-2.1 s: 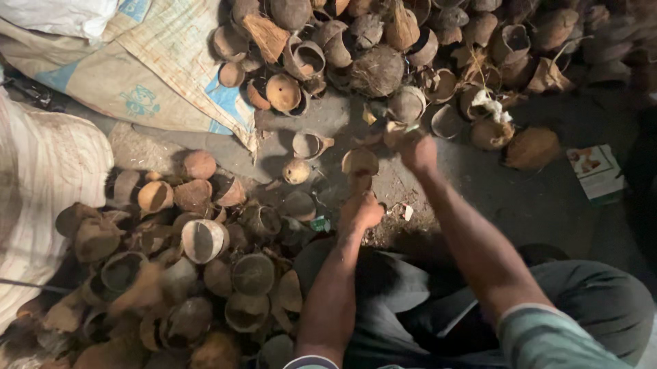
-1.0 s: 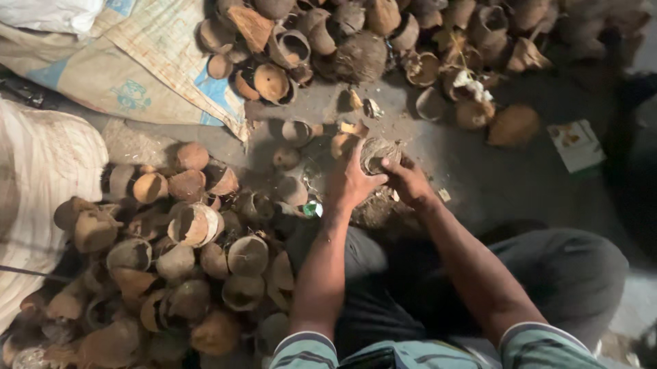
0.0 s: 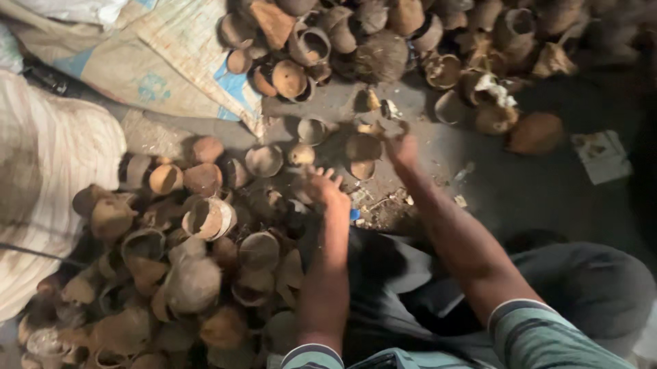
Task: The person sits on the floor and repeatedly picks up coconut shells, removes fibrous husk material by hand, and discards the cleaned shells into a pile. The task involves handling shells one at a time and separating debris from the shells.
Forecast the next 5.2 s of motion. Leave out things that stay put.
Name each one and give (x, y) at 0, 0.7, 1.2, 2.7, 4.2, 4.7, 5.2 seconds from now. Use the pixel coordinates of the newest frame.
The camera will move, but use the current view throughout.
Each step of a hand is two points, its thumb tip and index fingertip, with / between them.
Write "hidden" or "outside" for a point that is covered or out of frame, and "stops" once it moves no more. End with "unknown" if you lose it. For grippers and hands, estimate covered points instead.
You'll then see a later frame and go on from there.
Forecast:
brown fibrous coconut husk: (536, 133) (536, 133) (536, 133) (537, 149) (420, 184) hidden hidden
brown half shell with dark interior: (496, 118) (496, 118) (496, 118) hidden (344, 153) (312, 156) (141, 255)
tan half shell: (362, 148) (231, 187) hidden hidden hidden hidden hidden
left hand: (309, 170)/(313, 167) (321, 164)/(326, 166) (322, 168)/(326, 169) (376, 163)/(364, 161) (317, 147)/(337, 139) (285, 158)/(307, 145) (182, 229)/(153, 229)
right hand: (374, 138)/(392, 121) (344, 150)/(352, 138) (365, 144)/(367, 132) (543, 131)/(571, 113) (446, 187)/(414, 160) (511, 149)/(505, 139) (499, 179)/(507, 152)

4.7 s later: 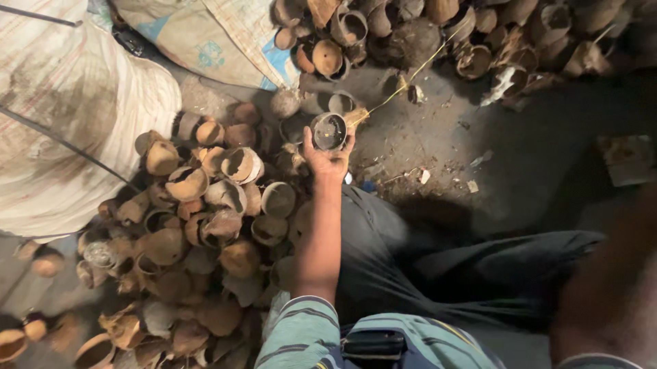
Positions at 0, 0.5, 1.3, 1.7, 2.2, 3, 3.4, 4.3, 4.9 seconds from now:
brown half shell with dark interior: (328, 131) (171, 190) hidden hidden hidden hidden hidden hidden hidden
orange-brown husk wedge: (321, 10) (321, 10) (321, 10) (296, 11) hidden hidden hidden hidden hidden
large reddish-brown shell: hidden hidden hidden hidden hidden hidden hidden (417, 86) (410, 123)
pale round shell: hidden hidden hidden hidden hidden (296, 38) (315, 66) (429, 111) (431, 135)
left hand: (303, 128)/(324, 119) (206, 176)/(182, 174) (315, 6)/(283, 7) (301, 10)/(273, 7) (425, 57)/(414, 40) (295, 27)/(267, 25) (311, 54)/(290, 53) (428, 103)/(397, 84) (414, 129)/(404, 122)
right hand: (517, 132)/(514, 124) (501, 158)/(512, 133) (446, 173)/(460, 143) (428, 171)/(449, 139) (429, 183)/(450, 149) (435, 174)/(450, 142) (428, 178)/(450, 145) (431, 169)/(433, 146) (429, 159)/(446, 139)

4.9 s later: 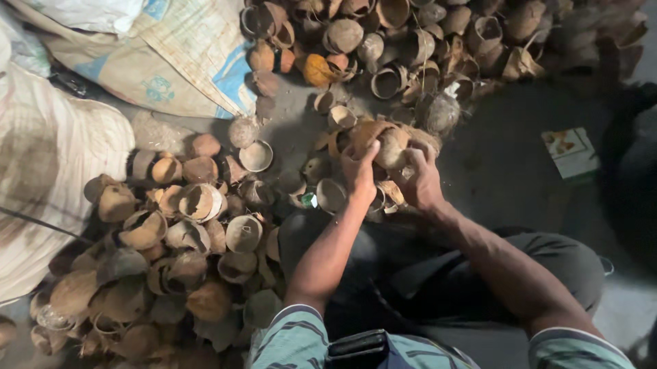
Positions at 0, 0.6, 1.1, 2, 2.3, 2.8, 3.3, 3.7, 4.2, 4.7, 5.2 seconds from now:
large reddish-brown shell: (368, 138) (354, 128) (143, 190) (68, 238) stops
pale round shell: (391, 148) (366, 155) (168, 230) (148, 197) stops
pointed husk-covered shell: (423, 144) (423, 144) (410, 145) (296, 140) (135, 231) (135, 231) (135, 231) (135, 231) (135, 231) hidden hidden
small brown shell cup: hidden hidden hidden hidden hidden hidden (400, 178) (402, 153) (396, 146) hidden hidden
grey half shell: hidden hidden hidden hidden hidden hidden (367, 161) (367, 161) (308, 129) (10, 248) hidden
left hand: (374, 143)/(365, 137) (337, 124)/(354, 114) (154, 202)/(172, 176) (351, 148)/(346, 144) (350, 146)/(347, 147) (350, 143)/(348, 145) (363, 165)/(349, 159) (356, 159)/(338, 133) (303, 147)/(300, 143) (54, 249)/(39, 257) (347, 174)/(349, 173)
right hand: (391, 172)/(404, 151) (387, 190)/(385, 176) (415, 167)/(434, 129) (373, 141)/(373, 122) (391, 166)/(396, 146) (411, 138)/(394, 130) (400, 184)/(405, 175) (398, 169)/(404, 153) (384, 163)/(391, 152) (283, 193)/(286, 168) (402, 168)/(404, 159)

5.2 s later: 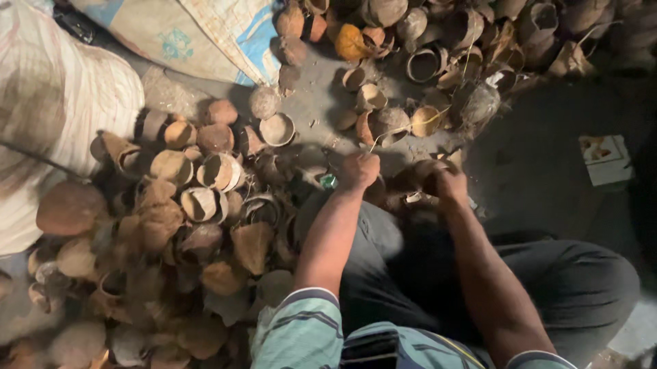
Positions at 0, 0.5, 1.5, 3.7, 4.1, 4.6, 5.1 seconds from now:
grey-brown domed shell: (391, 123) (384, 123) (411, 146) hidden hidden hidden hidden
white crumpled scrap: hidden hidden hidden (488, 99) (488, 99) (488, 99) (484, 118)
half shell with tan interior: hidden hidden (362, 132) (365, 142) (364, 138) (387, 143) (383, 135)
left hand: (372, 163)/(373, 163) (116, 227)/(90, 244) (393, 123)/(391, 130) (379, 128)/(383, 133) (375, 126)/(377, 130) (381, 133)/(384, 135) (378, 126)/(367, 117)
right hand: (431, 162)/(433, 154) (367, 135)/(367, 108) (424, 148)/(430, 129) (643, 204)/outside (418, 125)/(447, 90) (431, 135)/(426, 124) (467, 122)/(474, 125)

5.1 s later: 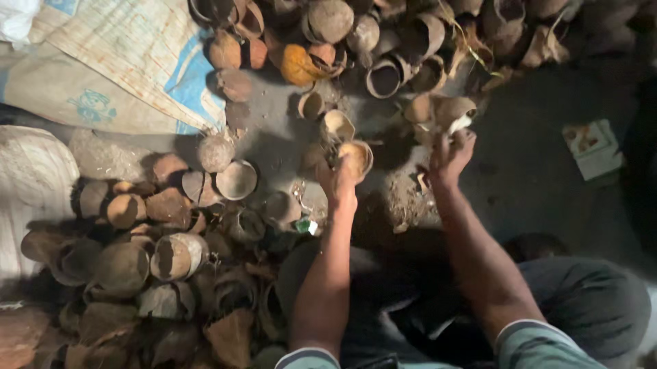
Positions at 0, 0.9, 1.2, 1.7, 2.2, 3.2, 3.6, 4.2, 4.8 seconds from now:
white crumpled scrap: (460, 124) (199, 261) (71, 328) (71, 328) (71, 328) (71, 328) (71, 328) (71, 328) hidden
half shell with tan interior: (354, 159) (339, 172) (339, 172) (329, 162) hidden hidden hidden hidden hidden
left hand: (347, 151)/(334, 143) (245, 215)/(247, 197) (296, 174)/(292, 167) (288, 191)/(285, 183) (298, 178)/(305, 176) (342, 166)/(321, 157) (266, 168)/(274, 163) (286, 167)/(302, 155) (345, 145)/(352, 145)
right hand: (442, 127)/(450, 128) (345, 151)/(353, 134) (394, 108)/(405, 112) (327, 144)/(319, 134) (390, 163)/(403, 131) (463, 170)/(472, 158) (379, 212)/(373, 195) (434, 213)/(433, 202) (435, 35)/(453, 22)

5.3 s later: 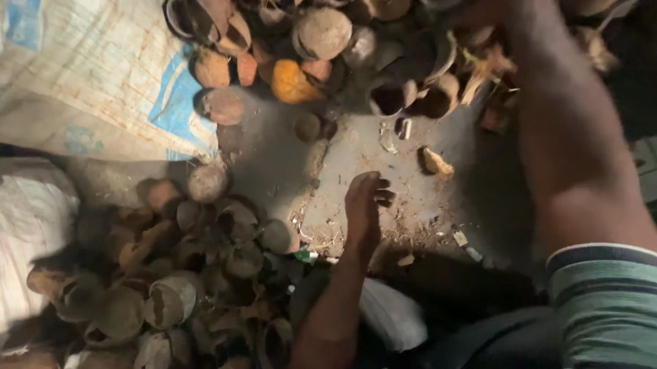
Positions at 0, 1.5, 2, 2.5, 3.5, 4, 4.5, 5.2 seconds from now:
golden husk-covered shell: hidden hidden hidden (420, 175) (396, 217) (391, 221) (298, 292) outside
left hand: (372, 179)/(380, 177) (379, 179)/(369, 169) (377, 177)/(372, 172) (370, 172)/(363, 166) (420, 221)/(400, 192) (350, 200)/(377, 186) (358, 222)/(364, 204) (373, 207)/(376, 200)
right hand: (474, 21)/outside (538, 34)/outside unknown

